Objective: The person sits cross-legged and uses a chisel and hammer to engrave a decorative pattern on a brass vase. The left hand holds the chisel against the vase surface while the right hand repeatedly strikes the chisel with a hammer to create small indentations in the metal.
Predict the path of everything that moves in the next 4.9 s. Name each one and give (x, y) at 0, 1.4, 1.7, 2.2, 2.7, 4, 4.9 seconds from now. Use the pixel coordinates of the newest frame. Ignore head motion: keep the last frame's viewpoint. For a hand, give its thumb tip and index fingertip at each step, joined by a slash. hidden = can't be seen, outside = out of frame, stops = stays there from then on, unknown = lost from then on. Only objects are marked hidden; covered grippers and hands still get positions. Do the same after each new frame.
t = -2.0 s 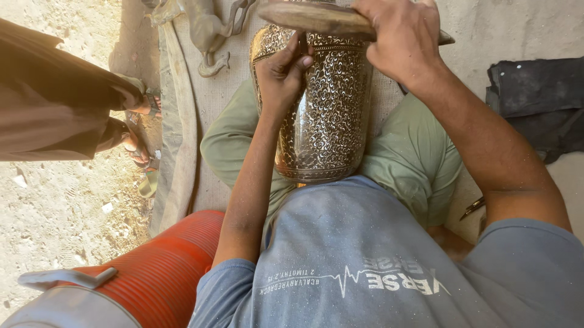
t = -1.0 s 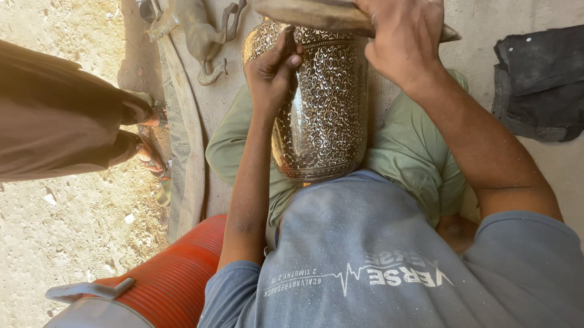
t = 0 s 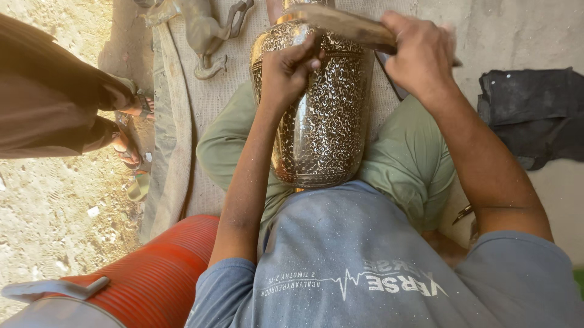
wooden mallet stick: (365, 32) outside (348, 8) outside outside outside (365, 2)
small metal chisel: (317, 43) (306, 36) (306, 38) (305, 37) (304, 39) (311, 26) (312, 27)
left hand: (317, 57)/(322, 50) (311, 48)/(312, 37) (313, 48)/(310, 34) (310, 49)/(309, 37) (309, 49)/(304, 31) (316, 41)/(320, 35) (317, 43)/(319, 34)
right hand: (384, 45)/(380, 10) (373, 12)/outside (380, 13)/outside (361, 15)/outside (355, 17)/outside (366, 27)/outside (376, 29)/(369, 0)

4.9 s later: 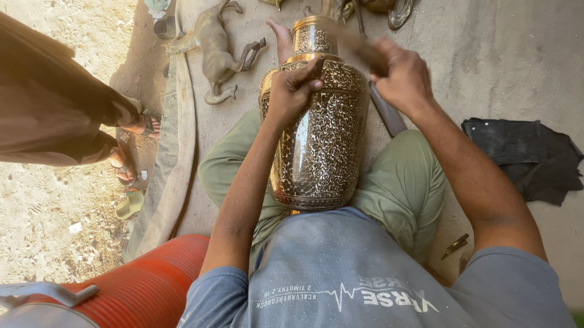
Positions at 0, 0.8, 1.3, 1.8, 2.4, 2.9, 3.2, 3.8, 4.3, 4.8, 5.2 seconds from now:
wooden mallet stick: (365, 52) (373, 50) (366, 63) (400, 43) (368, 66) (359, 55) (371, 31) (369, 44) (371, 47) (365, 59) (408, 36)
left hand: (323, 81)/(325, 74) (320, 83)/(324, 67) (319, 83)/(324, 70) (325, 78)/(332, 64) (320, 85)/(322, 76) (320, 83)/(322, 75) (321, 84)/(324, 77) (319, 84)/(323, 70) (319, 85)/(323, 77) (319, 83)/(322, 69) (323, 79)/(327, 76)
right hand: (374, 75)/(369, 51) (377, 81)/(372, 65) (379, 79)/(379, 67) (384, 81)/(387, 55) (386, 91)/(384, 72) (384, 69)/(372, 48) (372, 73)/(367, 49) (371, 75)/(367, 48) (376, 80)/(367, 66) (382, 79)/(380, 65) (378, 72)/(384, 39)

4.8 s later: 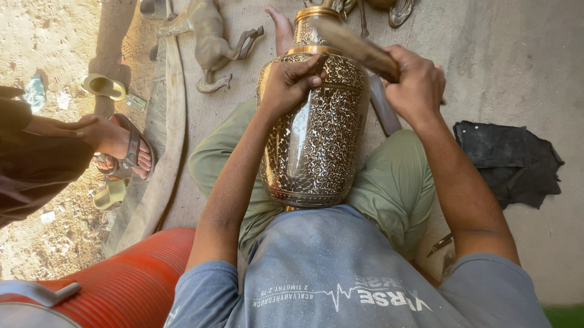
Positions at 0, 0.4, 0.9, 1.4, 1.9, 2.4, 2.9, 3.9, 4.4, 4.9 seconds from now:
wooden mallet stick: (370, 56) (416, 35) (372, 53) (354, 21) (360, 16) (347, 49) (349, 44) (389, 18) (362, 41) (365, 7)
small metal chisel: (319, 66) (324, 62) (309, 69) (308, 68) (309, 68) (309, 69) (308, 70) (313, 68) (304, 66) (300, 77)
left hand: (322, 78)/(326, 64) (326, 74)/(331, 70) (315, 82)/(311, 57) (316, 79)/(313, 61) (315, 80)/(312, 62) (316, 81)/(317, 72) (315, 82)/(314, 64) (316, 78)/(317, 57) (314, 76)/(308, 53) (309, 86)/(294, 63)
right hand: (386, 77)/(384, 63) (382, 70)/(391, 36) (396, 83)/(388, 66) (376, 47)/(365, 32) (380, 56)/(361, 34) (371, 58)/(359, 36) (369, 60)/(357, 39) (376, 50)/(376, 22) (385, 71)/(378, 55) (362, 43)/(351, 18)

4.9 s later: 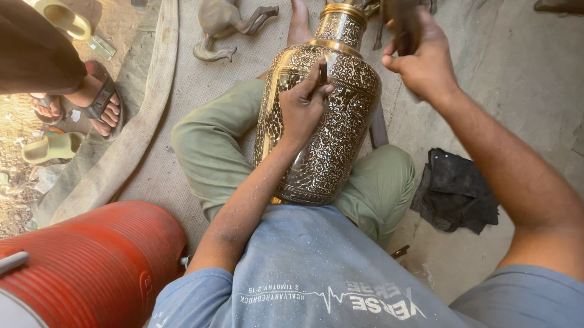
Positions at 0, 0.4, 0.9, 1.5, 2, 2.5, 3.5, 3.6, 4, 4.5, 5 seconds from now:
wooden mallet stick: (404, 23) (387, 22) (362, 57) (390, 34) (365, 55) (376, 36) (382, 117) (390, 129) (369, 123) (377, 124) (391, 132)
small metal chisel: (323, 73) (325, 74) (327, 77) (326, 76) (326, 75) (328, 74) (333, 61) (352, 74) (354, 96) stops
left hand: (329, 85)/(322, 57) (332, 85)/(326, 61) (334, 86)/(331, 66) (331, 87)/(332, 68) (332, 86)/(333, 72) (333, 85)/(335, 72) (334, 80)/(336, 58) (348, 90)/(360, 67) (345, 105)/(365, 93) (342, 105)/(361, 99) (341, 102)/(360, 97)
right hand: (391, 57)/(388, 29) (396, 57)/(383, 32) (391, 60)/(377, 42) (396, 68)/(379, 47) (396, 65)/(381, 46) (391, 62)/(390, 51) (369, 142)/(389, 133) (362, 155)/(383, 145) (362, 153)/(377, 140) (374, 145)/(383, 135) (374, 145)/(394, 134)

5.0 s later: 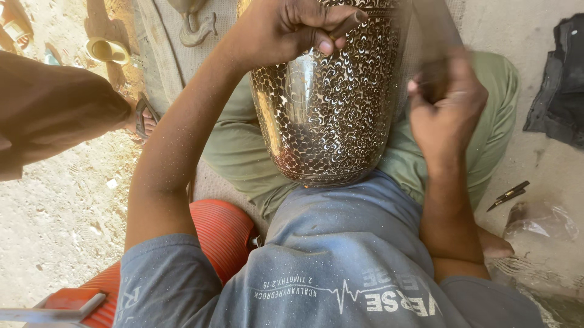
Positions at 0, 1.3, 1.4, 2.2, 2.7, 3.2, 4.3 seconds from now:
wooden mallet stick: (436, 46) (444, 52) (410, 53) (456, 50) (444, 46) (445, 40) (415, 49)
small metal chisel: (349, 25) (346, 24) (344, 25) (354, 32) (363, 31) (363, 20) (356, 25)
left hand: (334, 37)/(359, 17) (331, 39)/(349, 23) (331, 38)/(345, 30) (337, 47)/(365, 24) (344, 45)/(372, 26) (351, 42)/(359, 34) (344, 36)/(350, 32)

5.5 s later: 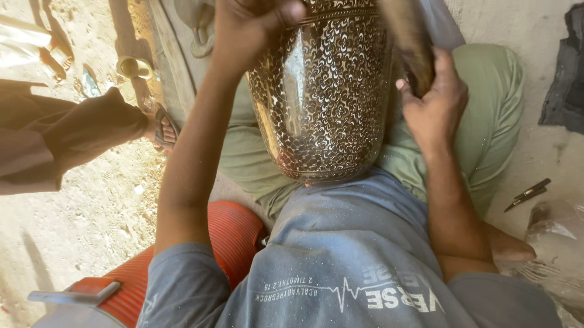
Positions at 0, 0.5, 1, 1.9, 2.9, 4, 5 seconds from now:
wooden mallet stick: (409, 44) (446, 29) (396, 25) (427, 44) (433, 49) (412, 33) (407, 3)
small metal chisel: hidden (324, 13) (325, 12) (323, 14) (323, 14) outside (344, 19)
left hand: (299, 7)/outside (323, 28)/(317, 27) (324, 32)/(299, 32) (321, 31)/(304, 32) (315, 25)/(322, 25) (329, 22)/outside (341, 32)/(352, 12)
right hand: (398, 77)/(423, 58) (408, 45)/(423, 27) (409, 40)/(407, 21) (401, 58)/(413, 18) (412, 67)/(420, 27) (405, 85)/(428, 56) (402, 46)/(413, 17)

